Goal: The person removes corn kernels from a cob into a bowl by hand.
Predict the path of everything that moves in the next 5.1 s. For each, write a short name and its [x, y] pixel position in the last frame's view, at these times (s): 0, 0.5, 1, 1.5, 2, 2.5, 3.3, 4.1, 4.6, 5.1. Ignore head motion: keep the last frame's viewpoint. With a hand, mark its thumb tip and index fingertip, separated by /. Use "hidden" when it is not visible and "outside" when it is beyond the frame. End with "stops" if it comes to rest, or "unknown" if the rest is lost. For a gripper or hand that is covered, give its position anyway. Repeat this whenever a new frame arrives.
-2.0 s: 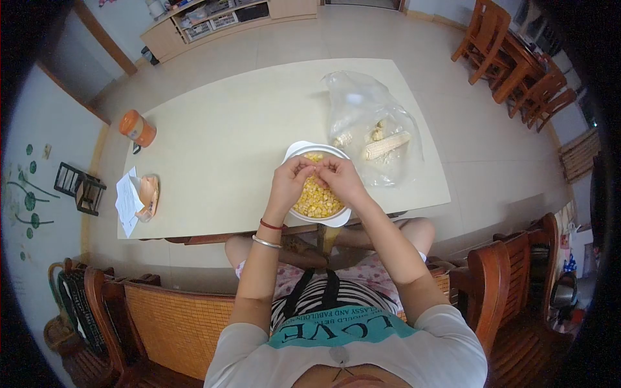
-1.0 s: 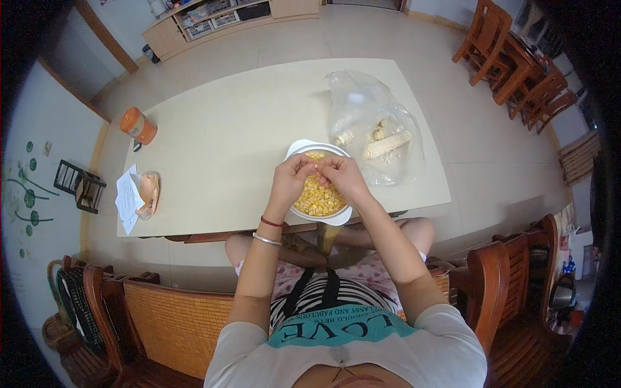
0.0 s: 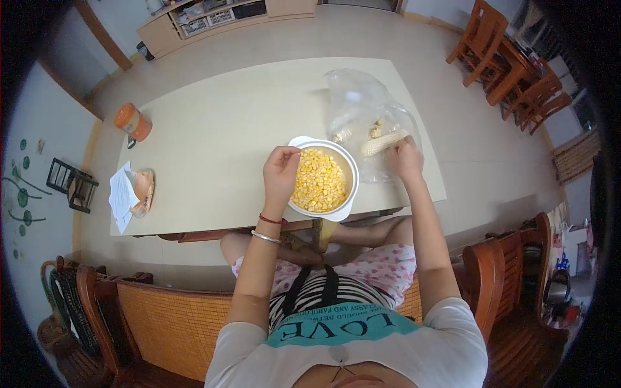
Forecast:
left hand: [297, 155]/[298, 153] [296, 160]/[299, 156] [304, 159]/[305, 157] [318, 166]/[316, 162] [316, 163]/[317, 163] [318, 163]/[318, 163] [308, 156]/[307, 155] [338, 169]/[336, 167] [347, 166]/[346, 162] [317, 157]/[321, 157]
right hand: [397, 148]/[397, 146] [336, 175]/[334, 173] [325, 169]/[324, 166] [321, 171]/[320, 164] [322, 168]/[324, 162] [322, 169]/[321, 165] [364, 149]/[363, 150] [351, 151]/[350, 148] [342, 151]/[341, 151] [330, 157]/[329, 154]

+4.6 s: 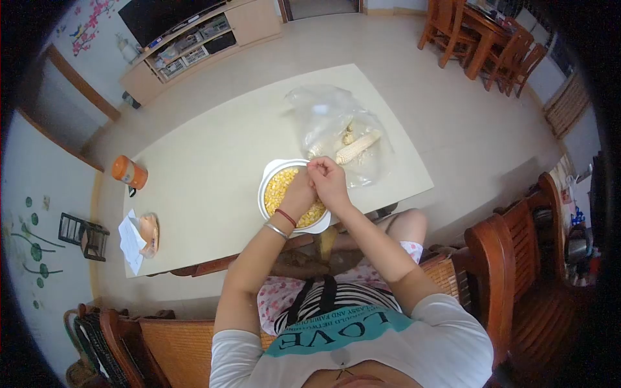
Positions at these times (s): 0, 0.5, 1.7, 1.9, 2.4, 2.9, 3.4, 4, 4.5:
left hand: [321, 179]/[320, 175] [288, 177]/[292, 176] [278, 176]/[279, 173] [276, 179]/[277, 178] [302, 185]/[305, 183] [313, 181]/[310, 180] [301, 182]/[301, 182] [315, 189]/[313, 185] [299, 181]/[297, 178]
right hand: [310, 167]/[309, 167] [300, 174]/[299, 172] [331, 161]/[328, 160] [364, 140]/[365, 144] [357, 145]/[359, 142] [315, 165]/[314, 162] [350, 165]/[349, 161] [342, 172]/[340, 169] [323, 172]/[320, 172]

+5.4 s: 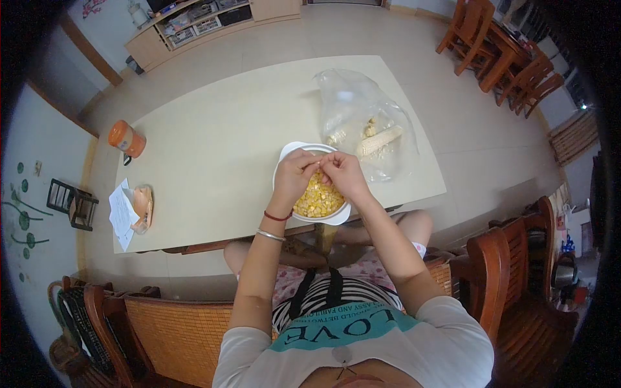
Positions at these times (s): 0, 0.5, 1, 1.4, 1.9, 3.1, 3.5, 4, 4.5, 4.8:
left hand: [316, 165]/[319, 158] [317, 165]/[321, 158] [317, 167]/[319, 159] [317, 164]/[318, 158] [308, 173]/[310, 166] [339, 199]/[340, 186] [325, 171]/[329, 166] [321, 173]/[324, 170] [336, 201]/[339, 192] [328, 187]/[329, 182]
right hand: [322, 162]/[320, 165] [323, 160]/[320, 165] [323, 161]/[320, 165] [324, 162]/[320, 165] [396, 137]/[395, 144] [348, 168]/[343, 164] [350, 168]/[345, 164] [398, 161]/[393, 157] [382, 166]/[379, 165] [381, 167]/[379, 168]

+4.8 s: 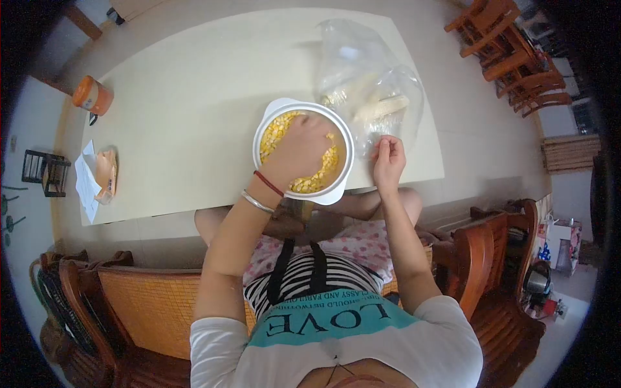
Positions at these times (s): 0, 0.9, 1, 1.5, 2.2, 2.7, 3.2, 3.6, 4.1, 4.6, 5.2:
left hand: [321, 157]/[322, 151] [312, 139]/[322, 137] [312, 137]/[325, 134] [325, 145]/[337, 140] [282, 124]/[284, 96] [274, 121]/[283, 97] [277, 122]/[282, 98] [287, 121]/[288, 106] [316, 165]/[315, 162] [319, 170]/[316, 169] [320, 161]/[319, 157]
right hand: [383, 140]/[380, 140] [383, 140]/[380, 141] [383, 140]/[379, 141] [382, 140]/[379, 139] [293, 134]/[303, 125] [324, 159]/[322, 155] [301, 133]/[302, 128] [291, 138]/[294, 137] [293, 144]/[292, 140] [291, 122]/[290, 131] [290, 122]/[291, 129]

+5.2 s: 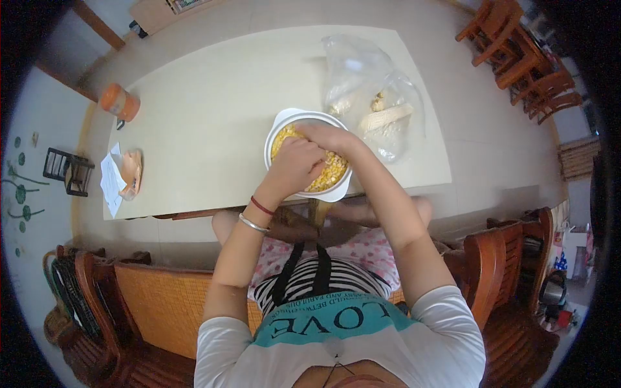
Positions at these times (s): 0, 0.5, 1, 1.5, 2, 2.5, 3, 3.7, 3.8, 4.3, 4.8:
left hand: [321, 164]/[321, 160] [296, 135]/[290, 132] [297, 137]/[294, 134] [297, 137]/[293, 135] [299, 138]/[294, 137] [295, 137]/[293, 135] [298, 136]/[297, 133] [301, 139]/[300, 135] [300, 140]/[300, 134] [313, 149]/[315, 144] [330, 158]/[329, 159]
right hand: [297, 129]/[299, 137] [301, 132]/[301, 133] [303, 133]/[303, 136] [304, 135]/[303, 137] [306, 137]/[304, 138] [305, 135]/[301, 137] [305, 135]/[306, 137] [309, 127]/[307, 131] [321, 120]/[317, 124] [398, 118]/[401, 122] [393, 125]/[395, 122]

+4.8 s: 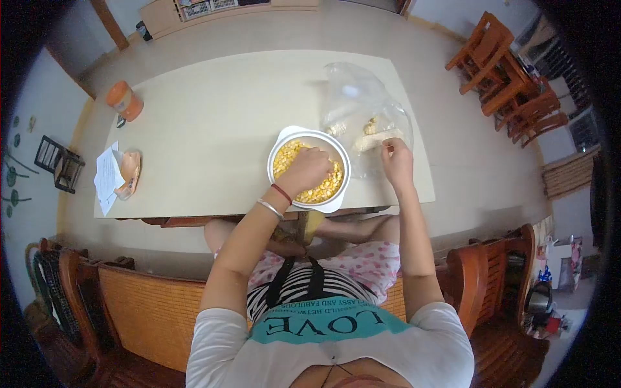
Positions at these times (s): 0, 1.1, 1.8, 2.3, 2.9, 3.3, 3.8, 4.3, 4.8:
left hand: [327, 173]/[325, 175] [319, 146]/[320, 142] [320, 148]/[324, 142] [320, 148]/[325, 142] [321, 147]/[327, 141] [323, 145]/[323, 140] [315, 138]/[319, 138] [314, 137]/[317, 134] [300, 129]/[303, 125]
right hand: [385, 147]/[386, 144] [327, 146]/[324, 149] [328, 146]/[327, 150] [328, 146]/[326, 150] [329, 144]/[326, 148] [330, 145]/[328, 148] [392, 135]/[387, 139] [385, 140]/[387, 134] [339, 150]/[333, 144]

